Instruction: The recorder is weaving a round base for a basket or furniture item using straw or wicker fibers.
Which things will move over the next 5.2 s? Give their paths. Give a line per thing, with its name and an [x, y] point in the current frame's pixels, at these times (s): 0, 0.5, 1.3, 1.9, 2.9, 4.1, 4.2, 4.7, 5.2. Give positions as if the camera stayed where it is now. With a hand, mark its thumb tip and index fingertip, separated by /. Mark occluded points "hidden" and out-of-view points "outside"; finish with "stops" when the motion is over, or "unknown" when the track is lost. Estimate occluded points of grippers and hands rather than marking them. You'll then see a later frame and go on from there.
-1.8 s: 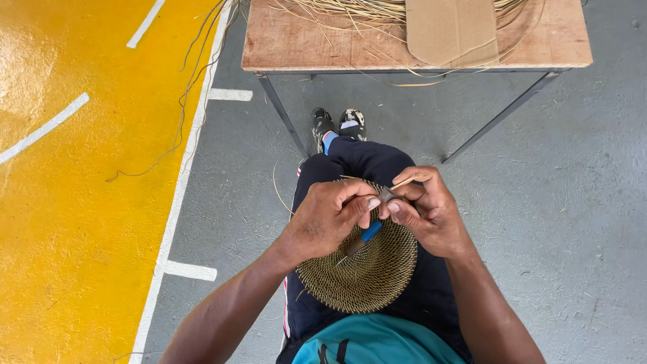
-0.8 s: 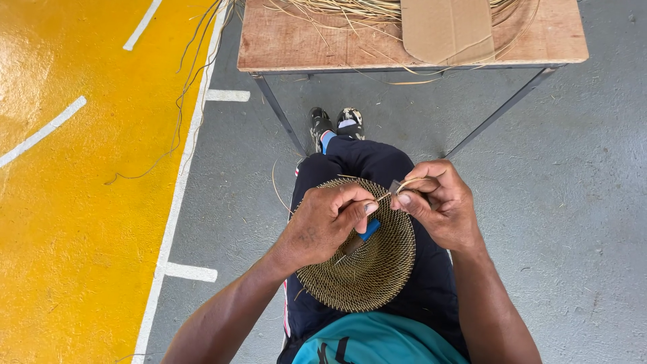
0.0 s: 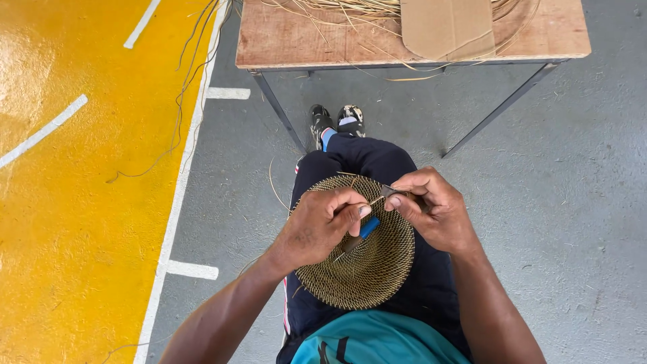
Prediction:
small metal blade: [388, 191] [391, 192] [398, 194] [385, 202] [398, 193] [318, 35] [319, 33] hidden hidden
long dark fiber strand: [375, 201] [377, 201] [383, 197] [380, 205] [374, 200] [261, 200] [258, 201] [272, 198] [206, 235]
left hand: [365, 207]/[365, 215] [365, 210]/[365, 216] [374, 203]/[376, 206] [377, 210]/[375, 216] [361, 207]/[363, 215] [252, 206]/[257, 202] [248, 208]/[253, 205] [264, 202]/[266, 200] [293, 189]/[302, 185]
right hand: [394, 201]/[396, 189] [398, 201]/[399, 185] [403, 203]/[403, 177] [394, 211]/[395, 188] [400, 207]/[404, 179] [321, 37]/[326, 34] [321, 39]/[326, 32] [354, 179]/[359, 168] [360, 205]/[353, 194]

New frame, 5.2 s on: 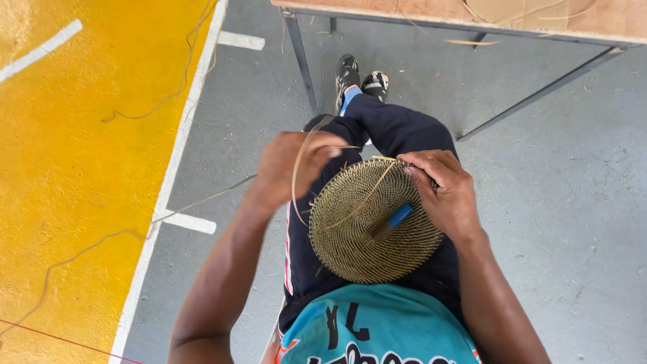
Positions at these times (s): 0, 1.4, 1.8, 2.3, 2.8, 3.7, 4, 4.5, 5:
round woven basket base: [374, 220] [383, 219] [387, 221] [388, 222] [388, 219] [389, 220] [387, 219] [380, 216] [386, 216]
pale weaving strand: [294, 182] [439, 176] [459, 235] [449, 198] [452, 163] [452, 156] [441, 147] [393, 110] [360, 218]
long dark fiber strand: [238, 185] [280, 198] [284, 201] [284, 202] [286, 197] [287, 195] [285, 196] [282, 187] [282, 192]
left hand: [336, 148]/[343, 145] [369, 163]/[369, 164] [373, 169]/[371, 162] [375, 172]/[372, 162] [378, 169]/[374, 161] [379, 169]/[376, 160] [376, 168]/[374, 160] [365, 155]/[363, 155] [362, 156]/[363, 153]
right hand: [405, 172]/[400, 159] [538, 129]/[531, 138] [465, 147]/[467, 143] [411, 133]/[414, 131] [399, 143]/[395, 152] [393, 150]/[391, 155] [391, 154]/[389, 155] [382, 178]/[377, 171] [342, 313]/[342, 311]

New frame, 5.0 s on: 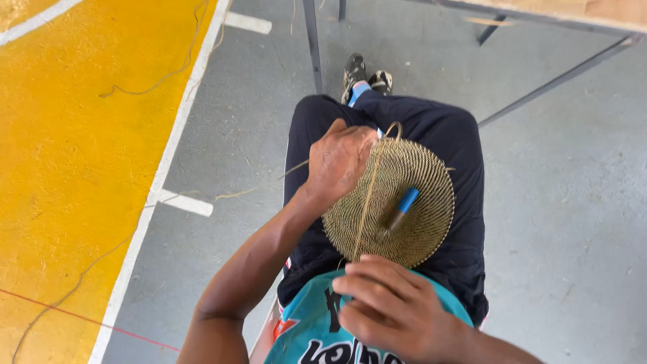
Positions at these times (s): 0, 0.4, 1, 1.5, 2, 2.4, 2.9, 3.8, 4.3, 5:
pale weaving strand: [368, 200] [378, 164] [402, 155] [403, 154] [389, 150] [392, 148] [392, 137] [388, 124] [399, 142] [396, 144]
long dark fiber strand: [288, 172] [289, 180] [289, 181] [289, 181] [288, 183] [289, 183] [288, 179] [286, 177] [291, 190] [292, 195]
left hand: [371, 139]/[372, 137] [377, 151]/[378, 145] [378, 149]/[378, 140] [380, 152]/[378, 141] [375, 154]/[376, 143] [374, 156]/[375, 146] [377, 146]/[375, 144] [372, 148]/[373, 143] [383, 159]/[389, 141] [382, 161]/[381, 154]
right hand: [349, 293]/[349, 290] [392, 117]/[391, 100] [392, 132]/[393, 129] [388, 139]/[387, 142] [384, 143]/[384, 148] [385, 142]/[384, 147] [382, 185]/[379, 180] [381, 180]/[383, 180] [406, 164]/[406, 152] [410, 161]/[408, 151]

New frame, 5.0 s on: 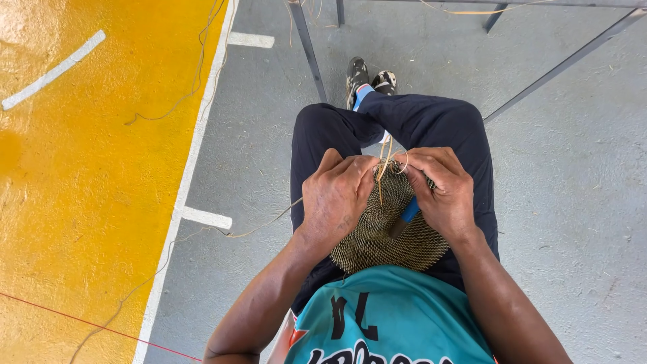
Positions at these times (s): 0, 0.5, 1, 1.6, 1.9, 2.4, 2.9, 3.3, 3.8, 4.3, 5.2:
round woven basket base: [389, 219] [381, 214] [383, 214] [384, 215] [385, 217] [384, 213] [380, 218] [380, 219] [377, 219] [375, 217] [386, 213]
pale weaving strand: [387, 152] [384, 141] [386, 148] [384, 164] [390, 158] [381, 161] [408, 141] [411, 144] [394, 121] [390, 123] [366, 229]
long dark fiber strand: [286, 210] [284, 202] [285, 202] [285, 202] [287, 204] [287, 198] [287, 181] [289, 187] [284, 189] [282, 191] [285, 184]
left hand: [374, 170]/[372, 163] [371, 161]/[369, 152] [369, 163]/[369, 151] [369, 164]/[369, 152] [369, 169]/[369, 155] [374, 157]/[365, 156] [379, 156]/[374, 149] [380, 161]/[376, 154] [374, 162]/[372, 151] [366, 159]/[363, 156] [364, 149]/[360, 153]
right hand: [403, 167]/[399, 157] [404, 171]/[403, 169] [384, 193]/[385, 190] [373, 212]/[372, 207] [375, 195]/[377, 189] [380, 205]/[384, 198] [402, 158]/[401, 150] [404, 161]/[407, 151] [380, 173]/[380, 167] [381, 179]/[378, 170] outside/[326, 356]

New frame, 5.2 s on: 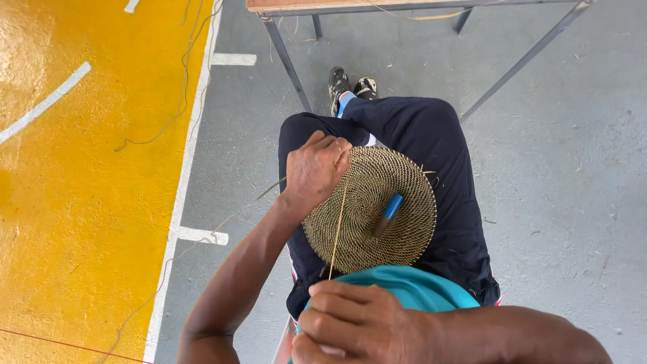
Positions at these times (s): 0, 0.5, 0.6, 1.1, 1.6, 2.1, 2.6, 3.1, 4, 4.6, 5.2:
pale weaving strand: [340, 217] [379, 176] [380, 171] [403, 166] [405, 164] [403, 142] [419, 139] [398, 143] [406, 135] [396, 114] [361, 107]
left hand: [344, 150]/[341, 154] [346, 158]/[353, 148] [349, 160]/[358, 146] [346, 160]/[351, 130] [347, 164]/[354, 133] [346, 160]/[353, 135] [353, 157]/[350, 149] [350, 158]/[352, 150] [366, 163]/[363, 158] [366, 163]/[361, 161] [364, 160]/[373, 142]
right hand: outside/[306, 338] [393, 126]/[393, 119] [384, 128]/[383, 121] [375, 124]/[378, 118] [374, 125]/[377, 120] [366, 140]/[366, 144] [370, 140]/[369, 147] [379, 149]/[378, 142] [378, 161]/[380, 156] [374, 155]/[375, 154] [371, 161]/[370, 154]

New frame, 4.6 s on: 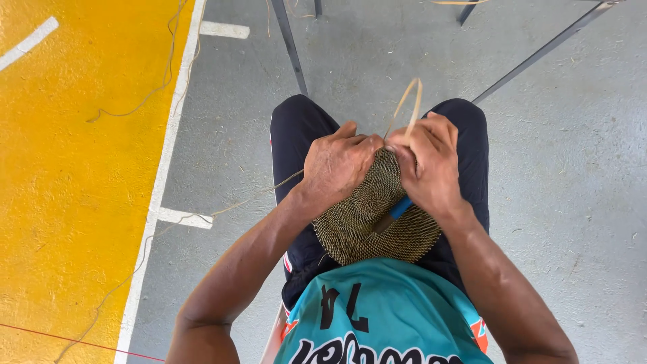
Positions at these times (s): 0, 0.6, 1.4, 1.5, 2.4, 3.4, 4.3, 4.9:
pale weaving strand: [416, 99] [378, 90] [382, 209] [391, 193] [418, 165] [401, 130] [378, 208] [384, 168]
left hand: [378, 151]/[373, 148] [377, 148]/[388, 129] [370, 143]/[370, 132] [369, 141]/[370, 130] [374, 152]/[377, 133] [377, 147]/[374, 134] [370, 145]/[366, 142] [366, 153]/[373, 136]
right hand: [389, 142]/[390, 142] [384, 148]/[384, 142] [368, 351]/[367, 346] [406, 281]/[391, 273] [390, 133]/[389, 131] [390, 166]/[387, 163] [340, 328]/[350, 318] [392, 125]/[390, 118]

